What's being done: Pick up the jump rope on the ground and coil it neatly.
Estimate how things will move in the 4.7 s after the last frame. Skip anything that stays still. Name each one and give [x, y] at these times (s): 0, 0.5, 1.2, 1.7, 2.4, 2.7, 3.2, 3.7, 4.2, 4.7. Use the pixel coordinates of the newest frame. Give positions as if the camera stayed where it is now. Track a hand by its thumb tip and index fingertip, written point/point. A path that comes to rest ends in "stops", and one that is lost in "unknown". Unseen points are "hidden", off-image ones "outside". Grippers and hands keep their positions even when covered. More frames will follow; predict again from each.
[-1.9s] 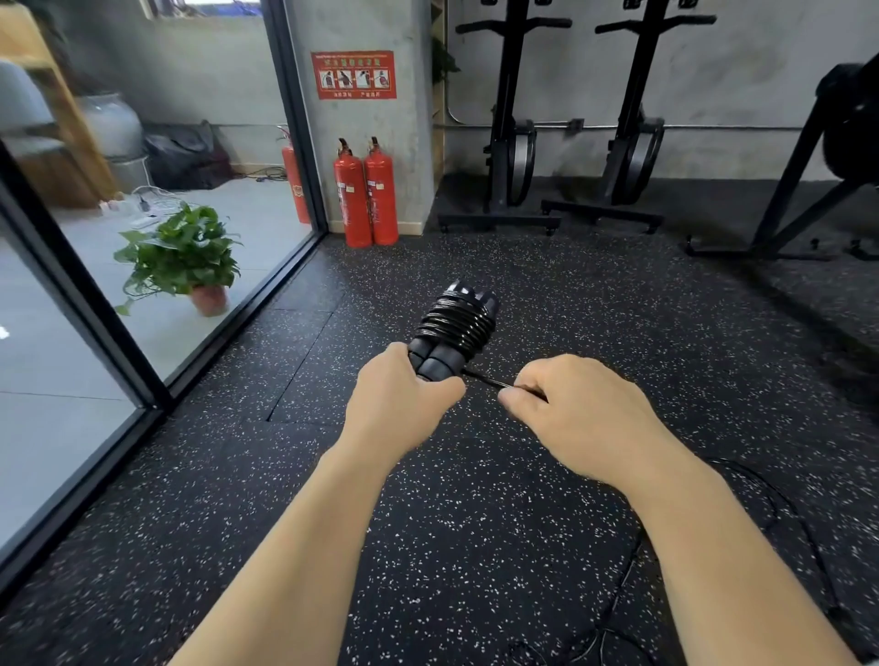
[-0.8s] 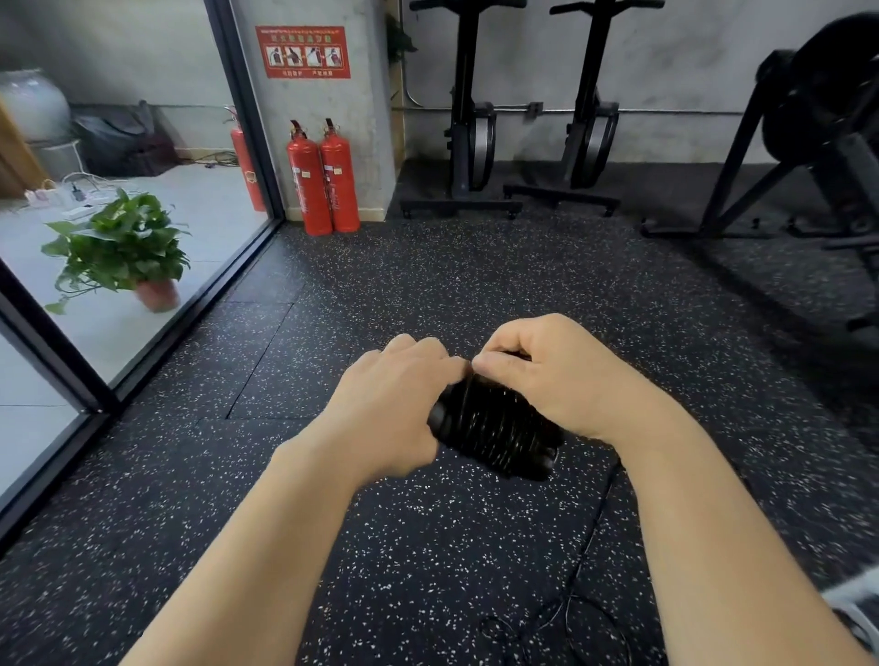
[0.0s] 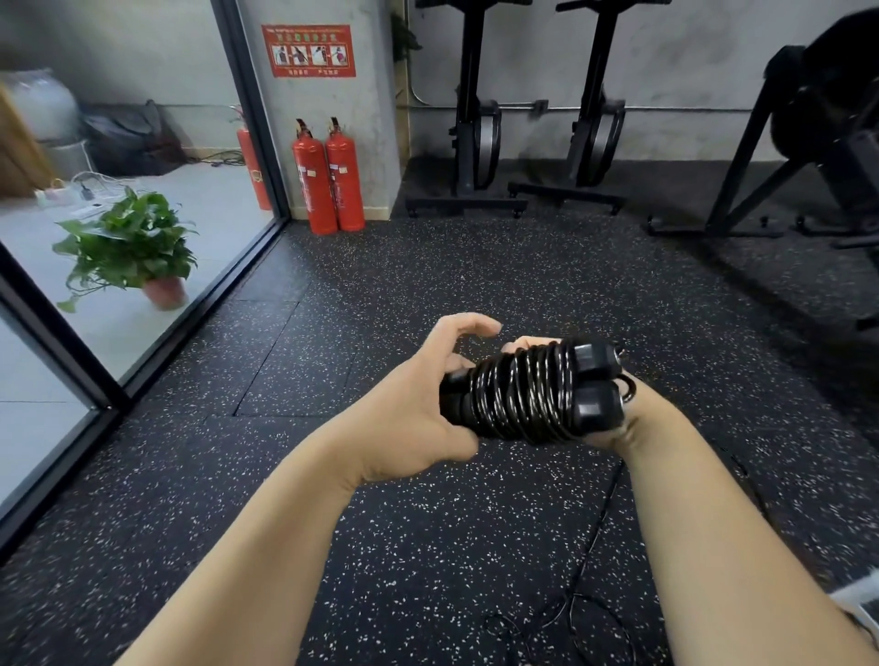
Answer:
black jump rope: [511, 395] [459, 325] [412, 314] [434, 306] [470, 319] [462, 317] [424, 312] [442, 316] stops
left hand: [468, 442]/[508, 339] [455, 376]/[483, 362] [407, 337]/[440, 341] [435, 338]/[453, 340] [473, 363]/[484, 360] [468, 359]/[477, 356] [434, 344]/[447, 346] [451, 363]/[455, 375] [452, 376]/[456, 372] [448, 361]/[447, 375]
right hand: [530, 362]/[523, 367] [494, 338]/[490, 365] [498, 349]/[497, 372] [522, 346]/[506, 357] [503, 374]/[476, 373] [500, 372]/[473, 374] [470, 356]/[465, 353] [451, 344]/[442, 332] [444, 339]/[439, 314] [454, 348]/[443, 324]

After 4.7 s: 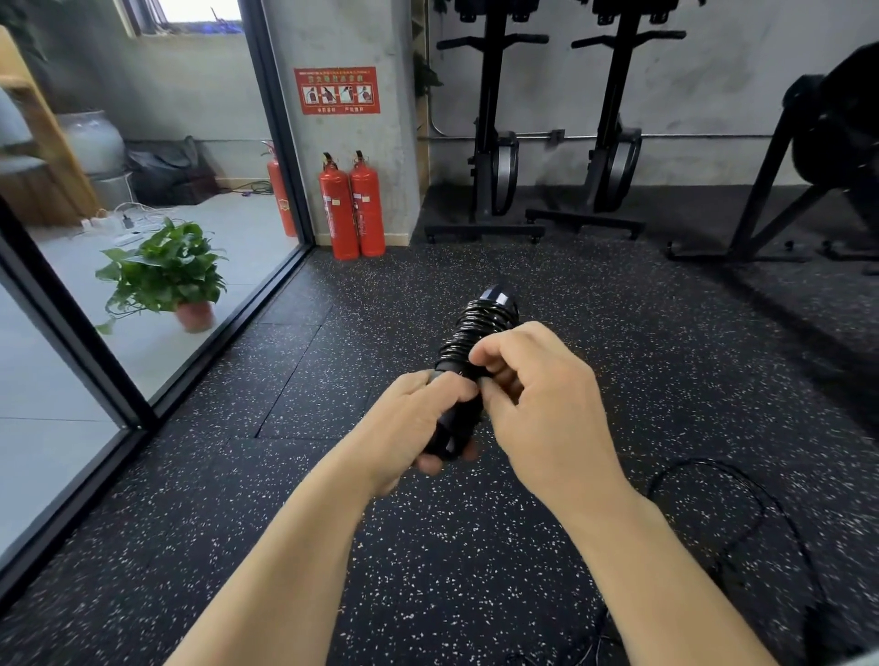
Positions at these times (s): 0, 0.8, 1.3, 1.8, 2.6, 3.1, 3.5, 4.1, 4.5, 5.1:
black jump rope: [464, 352] [456, 365] [457, 363] [460, 354] [458, 346] [456, 368] [472, 363] [485, 350] [489, 362] [465, 366]
left hand: [474, 393]/[473, 407] [460, 403]/[457, 409] [456, 395]/[467, 414] [454, 379]/[460, 411] [450, 370]/[468, 405] [448, 354]/[473, 394] [460, 359]/[483, 397] [482, 369]/[486, 405] [481, 345]/[502, 407] [460, 347]/[488, 403]
right hand: [481, 380]/[469, 357] [465, 378]/[467, 373] [464, 392]/[474, 373] [465, 389]/[469, 369] [460, 379]/[464, 370] [470, 362]/[474, 346] [490, 368]/[486, 376] [498, 361]/[534, 411] [504, 348]/[499, 372] [468, 345]/[481, 371]

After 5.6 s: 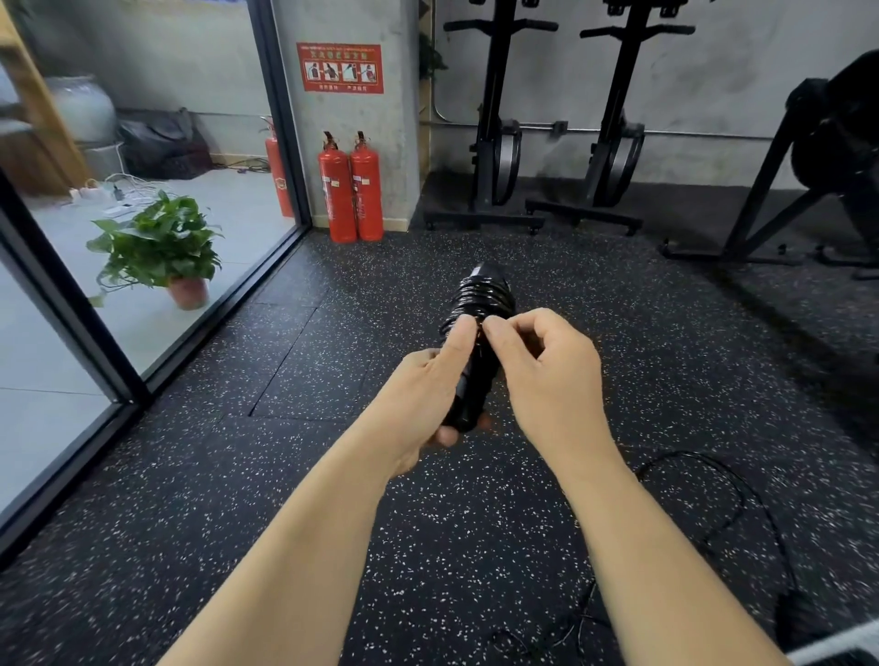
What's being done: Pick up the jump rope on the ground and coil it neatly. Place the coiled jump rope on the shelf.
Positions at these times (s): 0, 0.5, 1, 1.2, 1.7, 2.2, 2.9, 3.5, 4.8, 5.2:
black jump rope: [479, 336] [484, 335] [553, 384] [589, 409] [766, 573] [791, 645] outside outside outside outside
left hand: [469, 316]/[496, 383] [490, 351]/[458, 325] [524, 397]/[527, 362] [541, 420]/[558, 392] [748, 547]/[766, 555] [752, 620]/[783, 613] outside outside [611, 536]/[619, 503] [586, 540]/[595, 514]
right hand: [490, 318]/[493, 333] [495, 336]/[485, 356] [551, 369]/[547, 382] [589, 395]/[587, 404] [741, 543]/[747, 554] [798, 620]/[813, 643] outside outside [737, 600]/[711, 592] [678, 608]/[678, 602]

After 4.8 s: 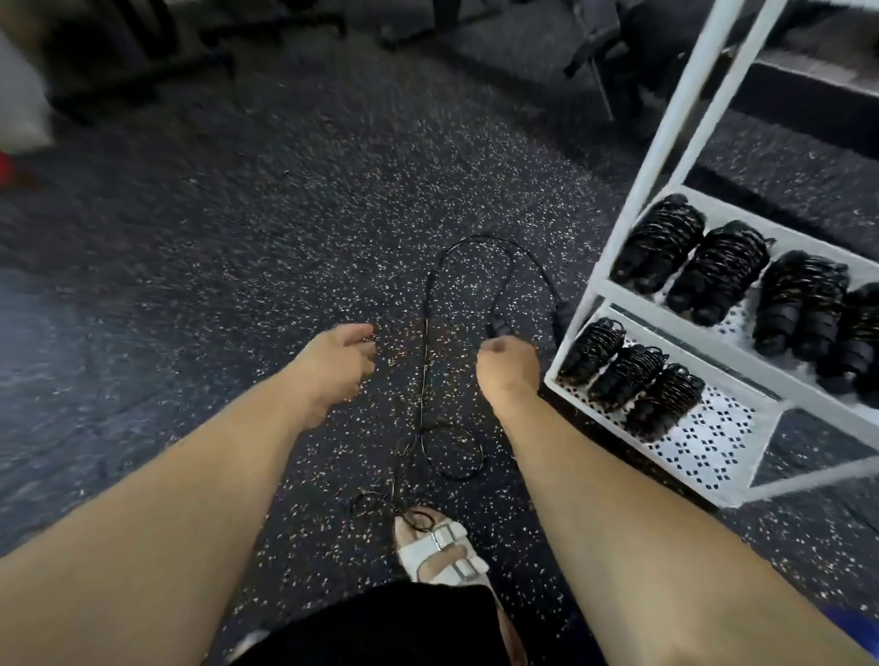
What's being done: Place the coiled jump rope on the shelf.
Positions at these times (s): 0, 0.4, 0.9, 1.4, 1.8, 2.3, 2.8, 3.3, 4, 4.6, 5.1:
black jump rope: [474, 323] [474, 323] [500, 325] [516, 321] [513, 321] [455, 331] [376, 305] [189, 246] outside outside outside
left hand: [363, 371]/[368, 332] [379, 379]/[383, 349] [417, 379]/[418, 355] [413, 374]/[415, 353] [415, 372]/[417, 353] [375, 371]/[376, 353] [302, 347]/[302, 328] [190, 272]/[208, 268] outside outside outside
right hand: [493, 349]/[476, 356] [479, 377]/[474, 374] [501, 350]/[522, 338] [505, 339]/[538, 327] [504, 346]/[541, 320] [435, 348]/[468, 348] [353, 323]/[376, 334] [162, 284]/[226, 273] outside outside outside/[3, 225]

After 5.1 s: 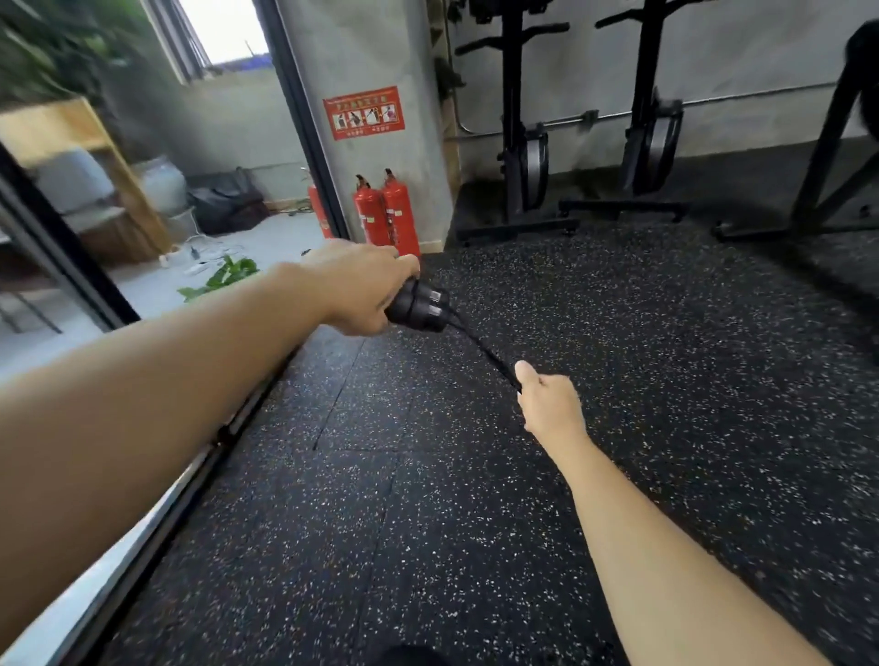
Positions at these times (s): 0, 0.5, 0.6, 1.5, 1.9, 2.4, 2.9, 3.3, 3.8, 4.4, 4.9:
black jump rope: [409, 305] [311, 300] [294, 316] [444, 211] [407, 201] [369, 258] [350, 325] [342, 334] [367, 351] [368, 329] [393, 354]
left hand: [384, 318]/[406, 290] [282, 343]/[292, 322] [271, 355]/[267, 345] [450, 249]/[437, 242] [417, 244]/[414, 241] [380, 280]/[373, 284] [334, 349]/[329, 343] [324, 354]/[314, 343] [384, 364]/[384, 360] [388, 325]/[388, 316] [419, 354]/[418, 344]
right hand: [521, 360]/[521, 406] [598, 397]/[595, 446] [588, 392]/[590, 444] [498, 261]/[509, 263] [533, 310]/[553, 354] [572, 330]/[598, 360] [579, 326]/[605, 377] [583, 323]/[608, 370] [548, 307]/[566, 359] [565, 351]/[576, 376] [489, 343]/[513, 383]

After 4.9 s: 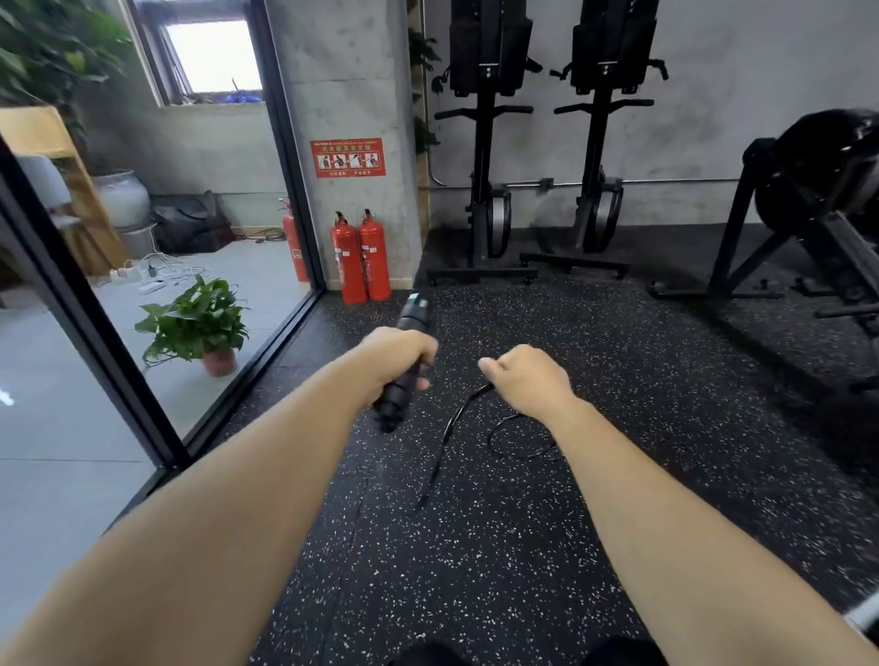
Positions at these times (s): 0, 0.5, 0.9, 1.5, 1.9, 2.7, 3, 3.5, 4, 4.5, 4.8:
black jump rope: [405, 364] [412, 379] [387, 389] [452, 388] [433, 405] [440, 418] [423, 413] [380, 412] [357, 422] [320, 382] [302, 377]
left hand: [429, 364]/[427, 357] [430, 381]/[431, 376] [400, 397]/[397, 399] [477, 381]/[473, 380] [468, 394]/[461, 391] [463, 410]/[453, 414] [439, 408]/[429, 412] [384, 417]/[374, 418] [370, 412]/[355, 412] [347, 365]/[334, 366] [329, 358]/[315, 362]
right hand: [485, 359]/[505, 392] [505, 353]/[527, 385] [511, 339]/[539, 377] [545, 287]/[523, 305] [566, 360]/[546, 353] [545, 408]/[568, 413] [573, 405]/[582, 416] [596, 369]/[604, 395] [562, 363]/[599, 371] [565, 368]/[570, 371] [539, 398]/[560, 407]

